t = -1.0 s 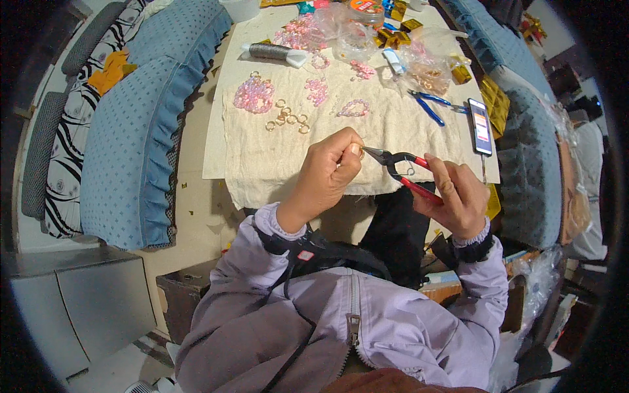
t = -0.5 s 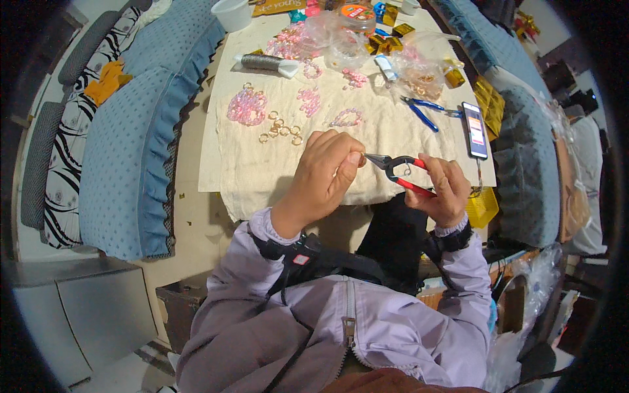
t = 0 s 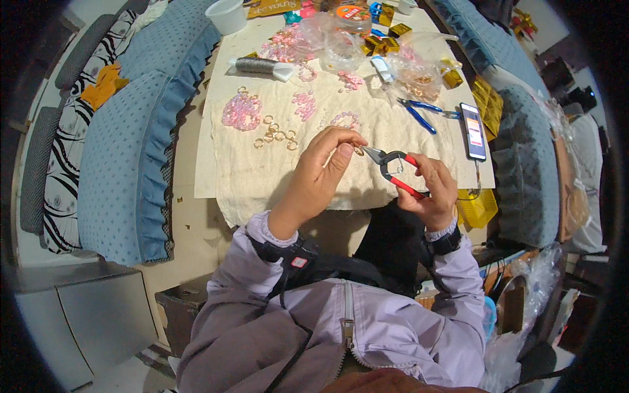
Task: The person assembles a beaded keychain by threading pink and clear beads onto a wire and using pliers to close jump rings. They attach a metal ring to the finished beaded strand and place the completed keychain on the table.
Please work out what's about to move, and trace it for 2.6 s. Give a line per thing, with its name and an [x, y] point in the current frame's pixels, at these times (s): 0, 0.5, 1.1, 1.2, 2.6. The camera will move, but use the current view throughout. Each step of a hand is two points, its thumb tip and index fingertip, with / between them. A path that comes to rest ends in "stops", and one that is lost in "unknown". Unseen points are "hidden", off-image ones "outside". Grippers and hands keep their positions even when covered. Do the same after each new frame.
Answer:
red-handled pliers: [391, 164] [382, 168] [385, 110] [382, 108] [405, 106]
small gold ring: [359, 150] [351, 156] [317, 101] [318, 99] [335, 93]
pink and clear beaded loop: [344, 121] [344, 121] [344, 121] [344, 121] [359, 92]
left hand: [353, 146]/[359, 146] [343, 151]/[351, 157] [311, 97]/[316, 104] [313, 95]/[317, 102] [331, 87]/[333, 95]
right hand: [400, 185]/[415, 154] [393, 189]/[403, 157] [400, 122]/[400, 100] [396, 122]/[394, 100] [355, 76]/[350, 78]

